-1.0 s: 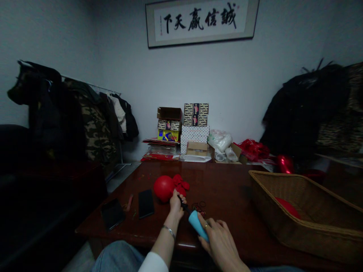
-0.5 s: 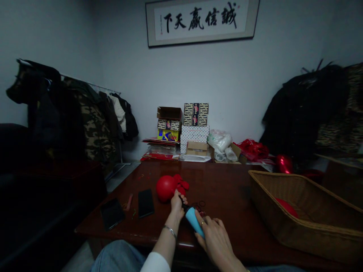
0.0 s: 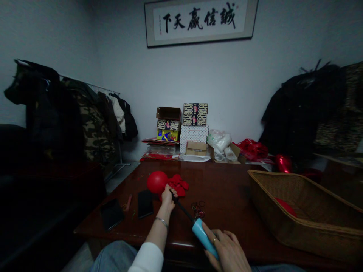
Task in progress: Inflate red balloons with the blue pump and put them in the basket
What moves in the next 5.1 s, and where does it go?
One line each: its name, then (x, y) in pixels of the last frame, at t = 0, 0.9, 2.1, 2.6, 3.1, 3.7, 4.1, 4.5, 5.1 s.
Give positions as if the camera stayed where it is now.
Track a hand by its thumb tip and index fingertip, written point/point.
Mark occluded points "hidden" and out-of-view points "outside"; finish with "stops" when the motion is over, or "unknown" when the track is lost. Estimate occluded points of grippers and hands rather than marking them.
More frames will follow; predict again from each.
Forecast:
red balloon: (157, 183) (166, 187) (159, 185) (165, 186) (161, 186) (160, 183) (162, 186) stops
blue hand pump: (200, 230) (192, 217) (197, 225) (192, 216) (194, 222) (201, 228) (197, 225) (193, 219) (195, 220)
left hand: (169, 184)/(170, 188) (178, 188)/(180, 195) (171, 186)/(173, 192) (177, 187)/(180, 195) (173, 185)/(175, 192) (170, 183)/(173, 190) (174, 186)/(177, 193) (178, 188)/(181, 196) (176, 187)/(180, 193)
right hand: (211, 250)/(203, 225) (200, 229)/(195, 209) (207, 243)/(199, 219) (199, 229)/(194, 209) (203, 238)/(197, 215) (211, 246)/(202, 222) (207, 241)/(199, 217) (201, 231)/(195, 211) (203, 235)/(197, 214)

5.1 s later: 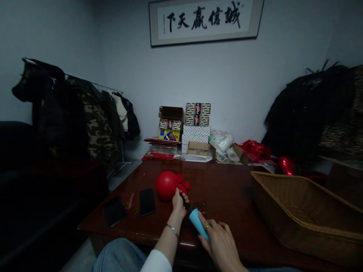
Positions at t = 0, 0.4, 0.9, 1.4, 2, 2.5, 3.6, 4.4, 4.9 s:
blue hand pump: (197, 220) (203, 228) (201, 226) (195, 218) (201, 226) (205, 228) (197, 221) (204, 228) (199, 218)
right hand: (205, 235)/(199, 214) (213, 249)/(206, 223) (211, 243)/(203, 221) (202, 231)/(198, 210) (211, 243)/(204, 220) (215, 245)/(208, 222) (207, 236)/(200, 215) (215, 246)/(208, 222) (208, 231)/(201, 211)

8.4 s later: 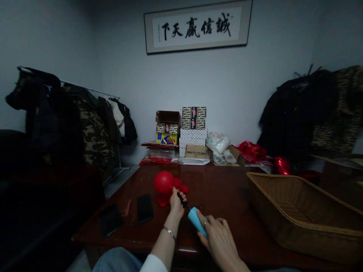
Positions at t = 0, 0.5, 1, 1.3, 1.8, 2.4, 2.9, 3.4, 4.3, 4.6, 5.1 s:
red balloon: (164, 183) (165, 186) (162, 185) (166, 185) (171, 188) (161, 186) (162, 183) (170, 185) (163, 184) (165, 184) (172, 186)
blue hand pump: (195, 218) (193, 221) (205, 231) (204, 228) (196, 219) (202, 231) (204, 231) (195, 218) (206, 235) (202, 229) (195, 220)
left hand: (174, 186)/(179, 192) (173, 190)/(177, 195) (172, 188)/(174, 192) (175, 188)/(179, 194) (180, 191)/(183, 198) (170, 186)/(173, 192) (172, 186)/(175, 191) (179, 190)/(183, 196) (171, 186)/(174, 191) (174, 188)/(177, 193) (181, 191)/(184, 198)
right hand: (204, 231)/(197, 211) (203, 235)/(196, 214) (216, 250)/(208, 227) (214, 245)/(206, 222) (205, 233)/(198, 213) (214, 250)/(206, 226) (216, 249)/(208, 225) (203, 231)/(197, 212) (217, 256)/(209, 231) (212, 247)/(205, 224) (203, 232)/(198, 212)

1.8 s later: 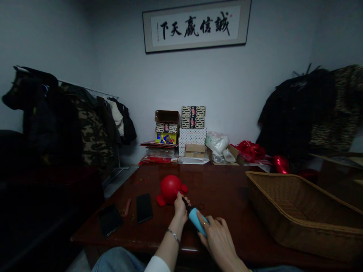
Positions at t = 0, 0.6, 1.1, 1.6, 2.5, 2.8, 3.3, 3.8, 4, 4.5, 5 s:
red balloon: (171, 187) (161, 185) (161, 182) (169, 184) (163, 184) (165, 183) (171, 186) (162, 184) (160, 185) (165, 186) (171, 186)
blue hand pump: (196, 218) (202, 230) (204, 230) (194, 217) (205, 234) (201, 228) (194, 219) (200, 230) (204, 235) (200, 230) (194, 221)
left hand: (179, 190)/(183, 197) (170, 186)/(172, 191) (171, 185)/(174, 191) (179, 189)/(182, 195) (171, 186)/(173, 191) (174, 187)/(177, 192) (180, 190)/(183, 197) (172, 188)/(175, 193) (170, 187)/(172, 191) unknown
right hand: (205, 232)/(198, 212) (214, 249)/(205, 225) (215, 247)/(207, 224) (202, 230)/(196, 211) (216, 255)/(208, 230) (211, 246)/(204, 224) (202, 232)/(197, 212) (210, 248)/(203, 225) (216, 258)/(208, 230) (210, 248)/(202, 225) (201, 233)/(196, 213)

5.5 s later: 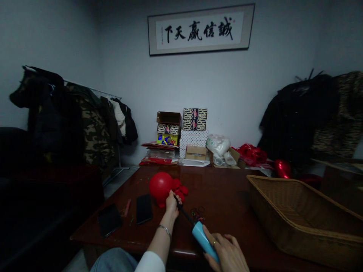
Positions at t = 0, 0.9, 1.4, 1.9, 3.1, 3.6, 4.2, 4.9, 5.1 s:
blue hand pump: (200, 233) (195, 223) (195, 224) (203, 237) (194, 225) (203, 241) (202, 236) (195, 227) (201, 233)
left hand: (172, 188)/(174, 194) (178, 191)/(182, 198) (177, 192)/(181, 198) (170, 186)/(173, 192) (178, 191)/(180, 198) (169, 189)/(171, 195) (175, 193)/(180, 201) (179, 195)/(181, 201) (175, 192)/(177, 197)
right hand: (210, 254)/(203, 228) (203, 236)/(198, 216) (203, 240)/(198, 218) (216, 261)/(207, 233) (202, 240)/(197, 219) (215, 265)/(206, 237) (214, 257)/(205, 233) (205, 243)/(199, 221) (211, 253)/(204, 228)

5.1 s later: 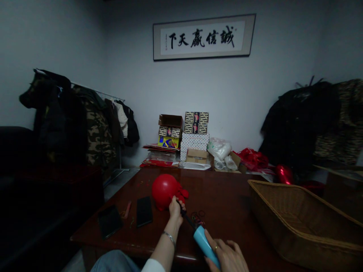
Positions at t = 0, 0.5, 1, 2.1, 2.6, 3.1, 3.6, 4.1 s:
blue hand pump: (201, 237) (204, 240) (196, 224) (207, 242) (197, 226) (198, 232) (206, 243) (197, 227)
right hand: (212, 258)/(205, 232) (215, 260)/(207, 234) (205, 237)/(200, 217) unknown

